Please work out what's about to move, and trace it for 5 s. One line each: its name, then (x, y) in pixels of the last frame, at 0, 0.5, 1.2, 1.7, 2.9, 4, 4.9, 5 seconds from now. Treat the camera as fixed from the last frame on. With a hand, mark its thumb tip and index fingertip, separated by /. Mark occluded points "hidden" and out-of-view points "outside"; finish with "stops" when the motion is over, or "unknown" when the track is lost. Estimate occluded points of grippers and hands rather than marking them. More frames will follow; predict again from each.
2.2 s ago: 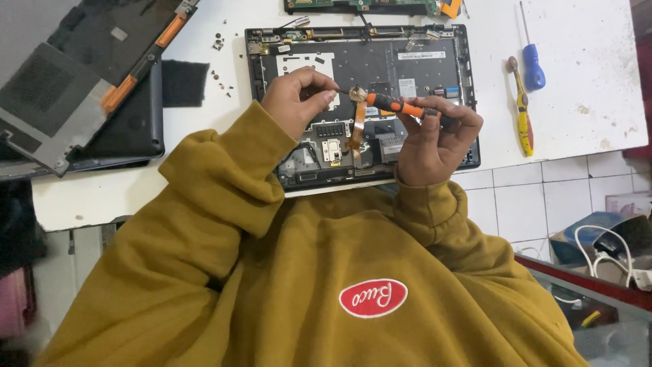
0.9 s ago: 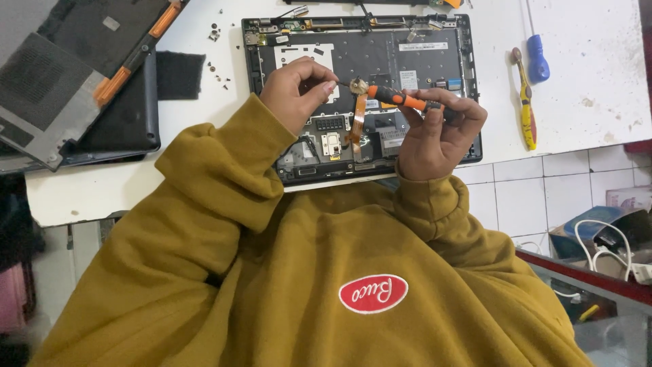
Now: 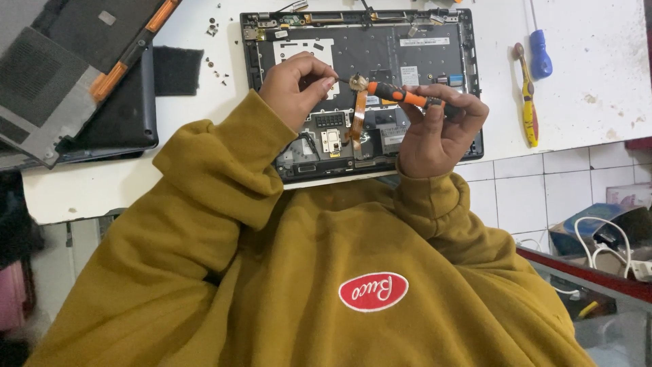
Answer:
orange and black screwdriver: (399, 95) (399, 96) (399, 99) (399, 98) (400, 97) (408, 98) (449, 85) (450, 86)
left hand: (331, 79)/(334, 81) (332, 80)/(336, 81) (332, 81)/(336, 82) (330, 81)/(338, 82) (330, 79)/(336, 79) (330, 78)/(335, 79) (327, 108)/(353, 103) (324, 108)/(353, 105)
right hand: (438, 106)/(451, 101) (437, 108)/(450, 103) (436, 111)/(451, 104) (436, 109)/(451, 104) (437, 109)/(451, 103) (445, 109)/(461, 101) (480, 56)/(502, 43) (481, 59)/(504, 42)

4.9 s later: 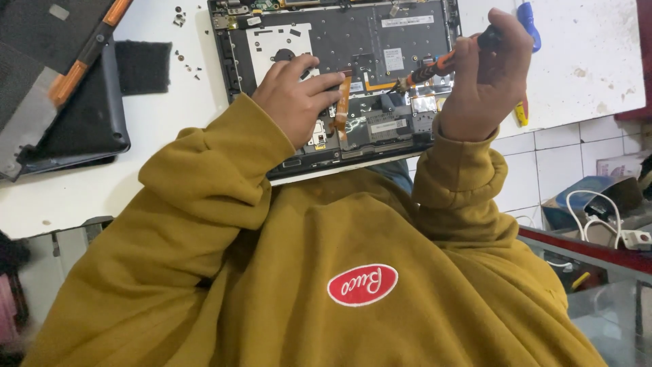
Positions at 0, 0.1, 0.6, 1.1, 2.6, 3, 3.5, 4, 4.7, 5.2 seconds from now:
orange and black screwdriver: (436, 67) (437, 68) (443, 67) (459, 67) (452, 68) (455, 68) (447, 81) (426, 80) (414, 75) (413, 70)
left hand: (311, 98)/(338, 92) (308, 98)/(338, 93) (310, 97)/(338, 91) (310, 100)/(337, 91) (308, 100)/(337, 91) (310, 100)/(338, 90) (350, 103)/(362, 95) (352, 105)/(352, 111) (345, 93)/(346, 102) (345, 92)/(347, 98)
right hand: (467, 35)/(489, 19) (469, 38)/(492, 18) (482, 39)/(505, 22) (494, 37)/(518, 19) (480, 38)/(505, 22) (487, 38)/(507, 22) (494, 56)/(517, 33) (471, 58)/(495, 38) (459, 56)/(475, 40) (457, 53)/(469, 40)

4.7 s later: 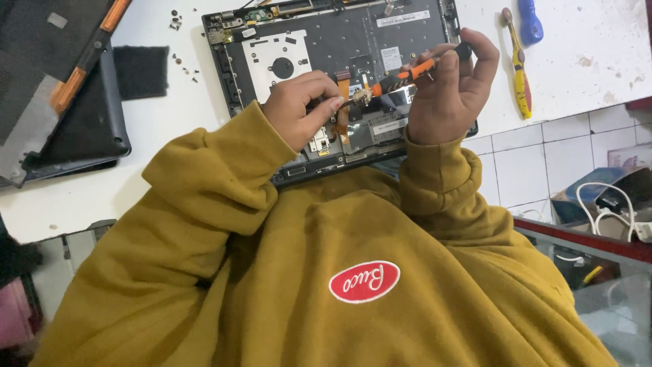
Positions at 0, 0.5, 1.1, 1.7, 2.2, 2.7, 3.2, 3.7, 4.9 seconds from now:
left hand: (338, 98)/(339, 106) (338, 97)/(340, 103) (331, 86)/(329, 91) (323, 78)/(327, 83) (321, 76)/(328, 81) (320, 77)/(329, 79) stops
right hand: (450, 54)/(465, 37) (447, 51)/(458, 38) (450, 58)/(452, 41) (449, 68)/(455, 53) (446, 70)/(451, 54) (447, 68)/(449, 55) (448, 68)/(453, 54) (447, 72)/(450, 57) (440, 78)/(446, 61)

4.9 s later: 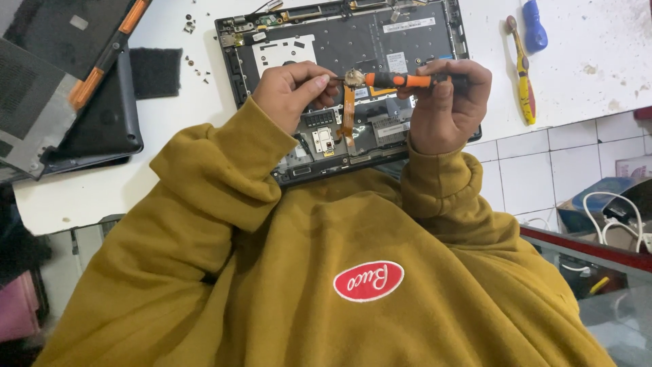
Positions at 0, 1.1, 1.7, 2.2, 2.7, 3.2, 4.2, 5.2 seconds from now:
orange and black screwdriver: (402, 81) (403, 82) (401, 82) (402, 82) (402, 80) (399, 81) (400, 83) (475, 74)
left hand: (325, 80)/(338, 80) (324, 77)/(336, 76) (325, 78)/(330, 80) (326, 78)/(330, 79) (325, 79)/(329, 80) (319, 77)/(329, 79) (322, 77)/(329, 79) (341, 123)/(362, 110)
right hand: (445, 83)/(451, 67) (446, 87)/(453, 71) (445, 86)/(450, 72) (445, 86)/(452, 72) (444, 84)/(450, 70) (439, 84)/(446, 71) (442, 89)/(449, 74) (515, 61)/(538, 45)

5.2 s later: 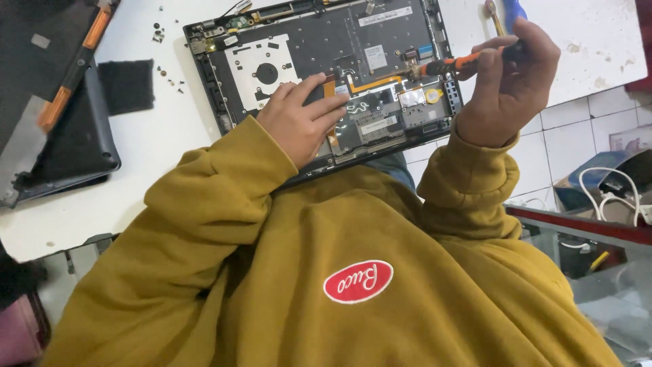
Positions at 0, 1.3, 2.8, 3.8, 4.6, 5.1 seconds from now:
orange and black screwdriver: (454, 64) (443, 68) (439, 71) (397, 84) stops
left hand: (325, 122)/(346, 107) (332, 119)/(345, 108) (329, 120)/(344, 108) (329, 108)/(329, 107) (324, 105)/(330, 103) (321, 103)/(328, 102)
right hand: (494, 48)/(515, 30) (468, 45)/(485, 22) (471, 55)/(498, 22) (437, 68)/(457, 46) stops

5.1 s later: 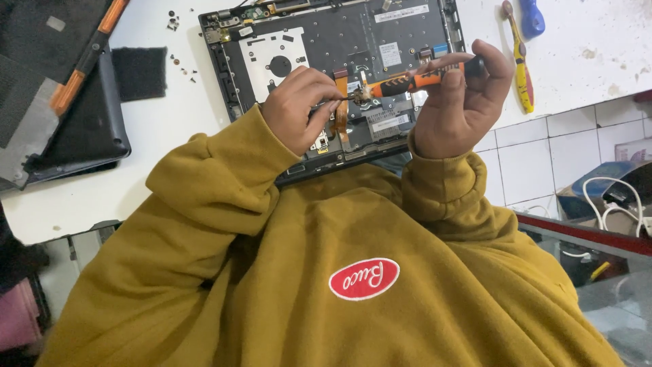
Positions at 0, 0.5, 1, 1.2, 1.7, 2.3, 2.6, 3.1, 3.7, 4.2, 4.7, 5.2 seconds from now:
orange and black screwdriver: (412, 83) (415, 82) (410, 84) (411, 83) (410, 86) (407, 90) (406, 91) (405, 92) (404, 93) (403, 92) (402, 94) (407, 90)
right hand: (456, 70)/(476, 51) (460, 73)/(481, 52) (455, 72)/(476, 52) (458, 71)/(477, 51) (455, 76)/(479, 54) (450, 81)/(474, 59) (450, 83)/(473, 63) (450, 85)/(472, 66) (448, 86)/(471, 65) (446, 88)/(468, 66) (443, 87)/(467, 68) (451, 83)/(474, 63)

